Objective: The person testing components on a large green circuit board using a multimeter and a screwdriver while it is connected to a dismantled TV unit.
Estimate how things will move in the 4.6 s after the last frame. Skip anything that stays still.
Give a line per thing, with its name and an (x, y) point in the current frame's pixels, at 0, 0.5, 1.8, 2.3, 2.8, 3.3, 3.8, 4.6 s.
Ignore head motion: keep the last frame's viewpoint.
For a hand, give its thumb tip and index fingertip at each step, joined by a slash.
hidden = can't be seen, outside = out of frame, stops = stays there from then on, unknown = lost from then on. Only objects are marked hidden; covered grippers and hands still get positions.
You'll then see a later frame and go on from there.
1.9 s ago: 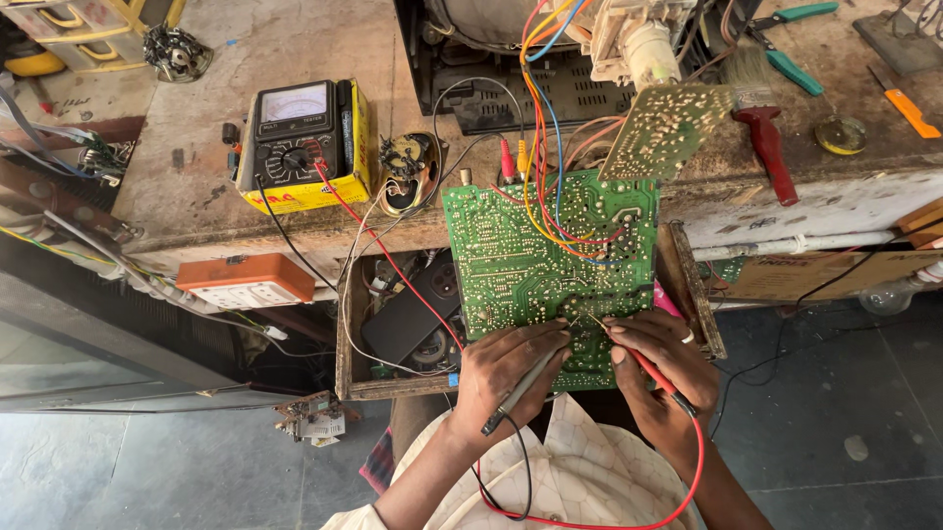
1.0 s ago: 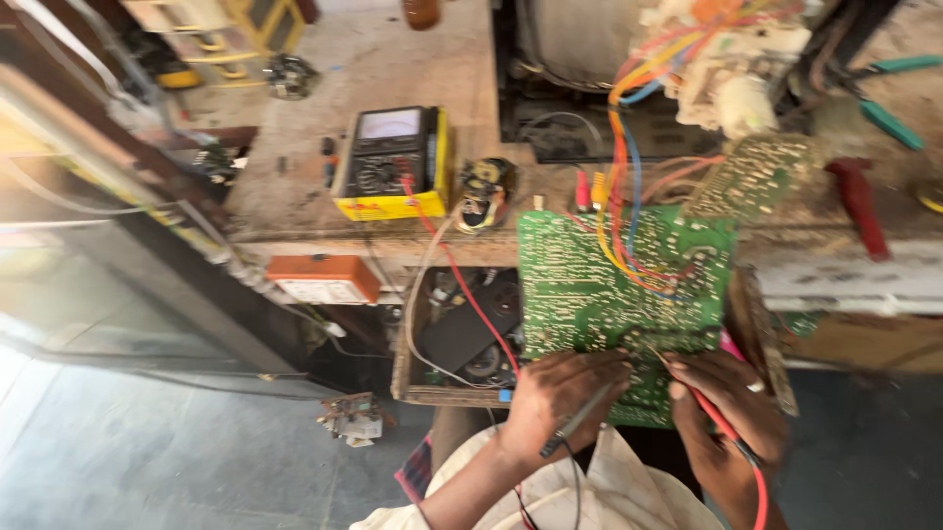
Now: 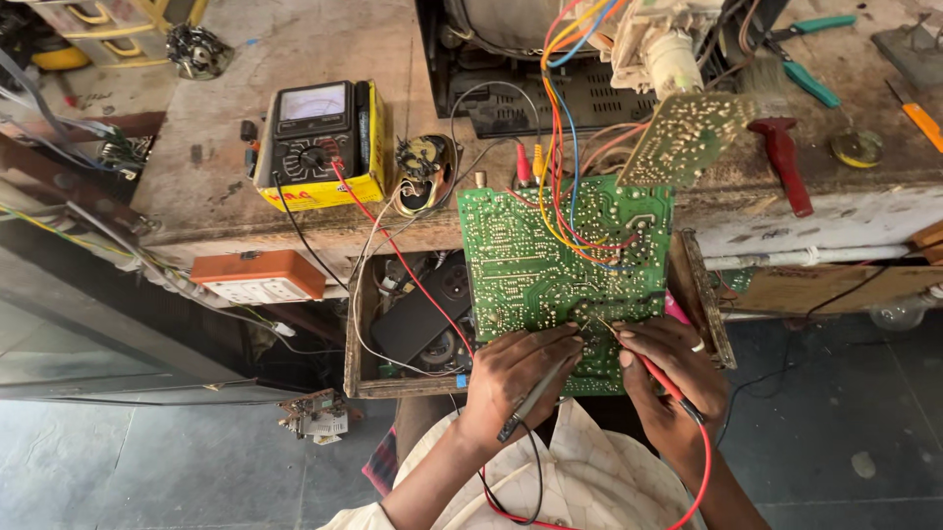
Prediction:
red multimeter probe: (662, 378) (660, 379) (641, 352) stops
black-grey multimeter probe: (532, 399) (527, 399) (514, 376) stops
left hand: (570, 359)/(575, 344) (572, 359)/(574, 343) (559, 331)/(558, 315) stops
right hand: (620, 348)/(623, 331) (620, 349)/(621, 332) (598, 323)/(597, 307) stops

